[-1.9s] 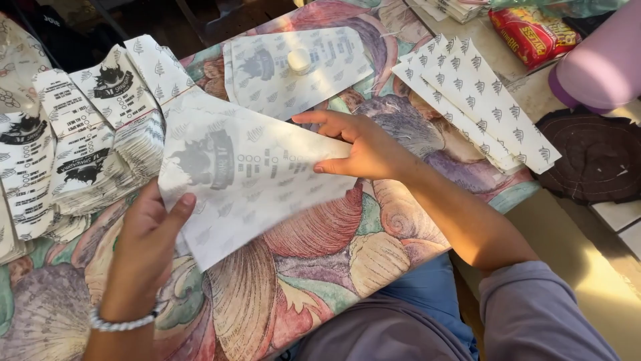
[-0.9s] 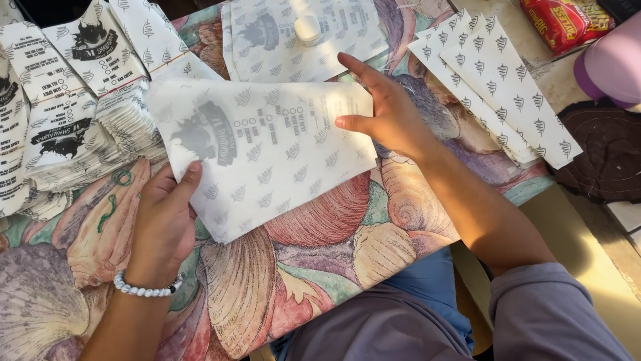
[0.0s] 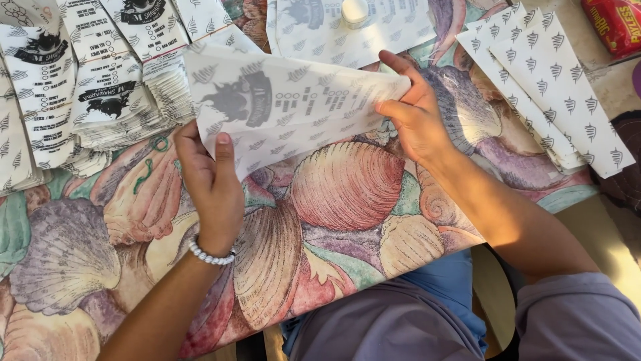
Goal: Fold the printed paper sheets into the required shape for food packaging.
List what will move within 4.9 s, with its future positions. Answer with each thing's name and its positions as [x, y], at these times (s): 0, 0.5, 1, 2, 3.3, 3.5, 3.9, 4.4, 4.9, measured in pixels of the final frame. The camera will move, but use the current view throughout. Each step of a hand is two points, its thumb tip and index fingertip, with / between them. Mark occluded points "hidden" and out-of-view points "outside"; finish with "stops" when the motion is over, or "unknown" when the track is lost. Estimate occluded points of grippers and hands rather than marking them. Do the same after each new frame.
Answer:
printed white paper wrapper sheet: [290, 105] [293, 115] [288, 122] [356, 237] [347, 210] [344, 214] [344, 211] [349, 215] [354, 207]
left hand: [221, 135]/[207, 121] [221, 143]/[223, 144] [224, 149]/[227, 141] [250, 192]/[239, 161] [274, 171]/[278, 172] [275, 173]/[282, 173] [271, 168]/[272, 175] [302, 188]/[310, 164] [296, 188]/[305, 157]
right hand: [373, 106]/[381, 55] [373, 111]/[381, 60] [332, 106]/[337, 74] [335, 161]/[337, 159] [350, 158]/[326, 155] [346, 165]/[320, 163] [344, 163]/[311, 164] [345, 161]/[325, 168] [432, 128]/[368, 137]

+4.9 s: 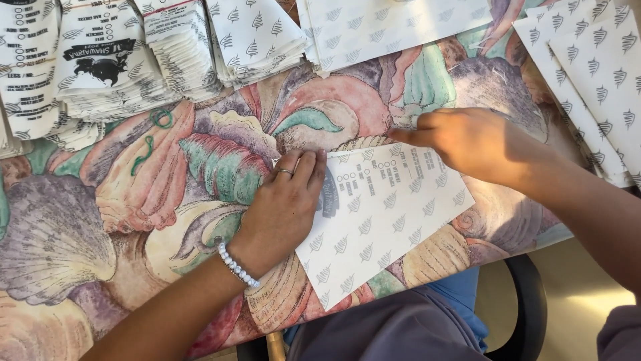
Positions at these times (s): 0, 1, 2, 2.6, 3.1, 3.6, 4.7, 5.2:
printed white paper wrapper sheet: [371, 211] [369, 207] [372, 203] [370, 207] [368, 203] [371, 195] [362, 199] [365, 197]
left hand: [310, 185]/[323, 151] [309, 184]/[341, 144] [320, 177]/[342, 147] [323, 175]/[349, 148] [311, 173]/[345, 139] [322, 169]/[348, 135] [459, 312]/[424, 270] unknown
right hand: [467, 131]/[391, 131] [440, 147]/[385, 144] [438, 147]/[407, 139] [433, 149]/[435, 148] [451, 140]/[411, 134] [434, 127]/[437, 134] [364, 156]/[363, 147] [371, 160]/[363, 147]

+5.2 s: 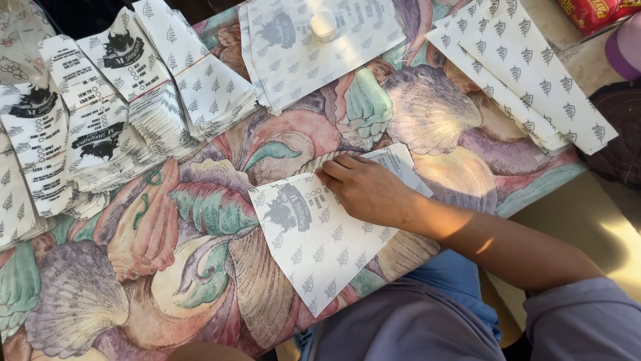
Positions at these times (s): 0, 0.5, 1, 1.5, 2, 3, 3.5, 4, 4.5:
printed white paper wrapper sheet: [335, 221] [335, 220] [331, 223] [330, 218] [327, 220] [365, 161] [321, 147] [358, 188] [353, 178]
right hand: [332, 186]/[324, 176] [328, 184]/[322, 174] [322, 187]/[321, 180] [364, 169]/[360, 162] [316, 191]/[320, 170] [401, 156]/[419, 70] [362, 153]/[368, 137] [345, 160]/[339, 147] [332, 241]/[324, 229]

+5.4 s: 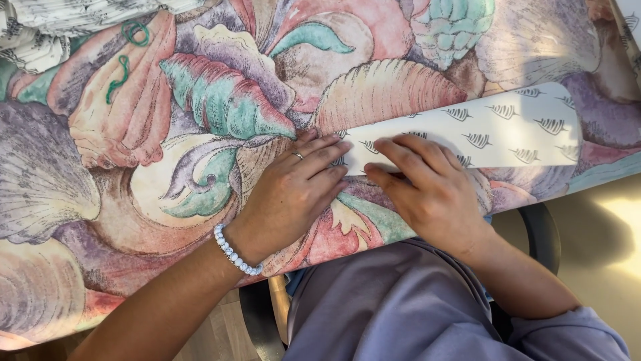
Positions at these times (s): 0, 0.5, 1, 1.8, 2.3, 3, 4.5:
printed white paper wrapper sheet: [456, 135] [446, 136] [447, 139] [443, 138] [441, 137] [430, 140] [418, 139]
left hand: [348, 178]/[350, 168] [330, 173]/[344, 168] [331, 184]/[357, 166] [344, 185]/[365, 170] [350, 188]/[371, 168] [317, 189]/[357, 169] [322, 185]/[388, 159]
right hand: [369, 174]/[370, 168] [394, 167]/[381, 165] [414, 172]/[400, 167] [463, 174]/[448, 164] [413, 173]/[403, 168] [474, 176]/[460, 166] [501, 105]/[487, 94]

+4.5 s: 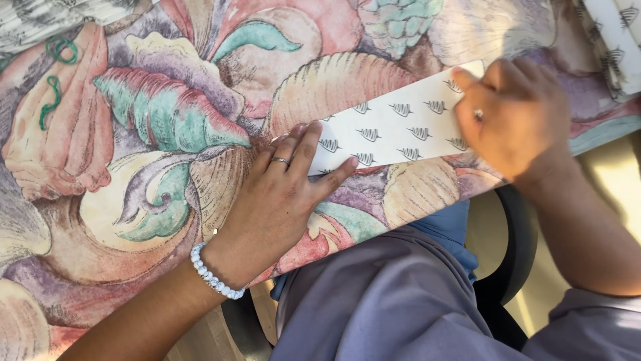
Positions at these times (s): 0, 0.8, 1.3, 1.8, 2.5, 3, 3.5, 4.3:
printed white paper wrapper sheet: [386, 130] [386, 126] [382, 124] [370, 123] [378, 117] [379, 111] [379, 114] [378, 123]
left hand: [291, 188]/[355, 156] [323, 167]/[373, 135] [337, 166]/[371, 131] [341, 169]/[364, 133] [350, 169]/[367, 124] [353, 185]/[384, 139] [348, 190]/[378, 150] [353, 186]/[360, 124]
right hand: [469, 87]/[454, 76] [461, 141]/[449, 143] [481, 139]/[455, 142] [427, 157]/[411, 127] [459, 65]/[479, 68] [461, 132]/[439, 137] [449, 141]/[437, 139] [405, 114]/[391, 79]

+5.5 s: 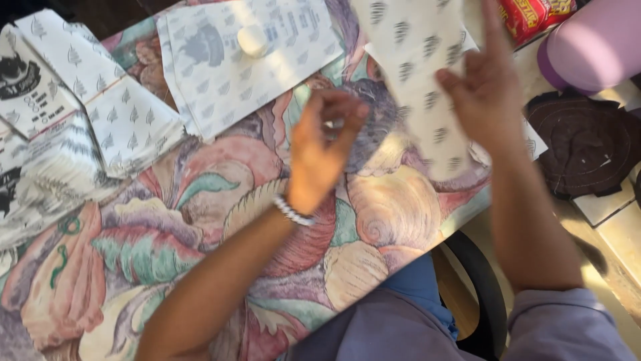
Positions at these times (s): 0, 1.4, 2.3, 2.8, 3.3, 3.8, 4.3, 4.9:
printed white paper wrapper sheet: [421, 70] [488, 92] stops
printed white paper wrapper sheet: [248, 55] [238, 57] [240, 71] [215, 121] [240, 166] [180, 202] [181, 184] [186, 171]
small white rounded case: [252, 40] hidden hidden [285, 122] [274, 101] [262, 78] stops
left hand: [363, 110]/[353, 98] [218, 126]/[230, 131] [226, 119]/[233, 101] [146, 135]/[201, 132] [190, 178]/[199, 182] [129, 237]/[126, 217] [126, 226]/[129, 216] [133, 226]/[127, 212]
right hand: [440, 70]/outside [256, 81]/[257, 71] [249, 133]/[232, 64] [269, 143]/[233, 99] [265, 74]/[243, 37] [277, 138]/[272, 67] [285, 146]/[297, 75] [289, 137]/[300, 76]

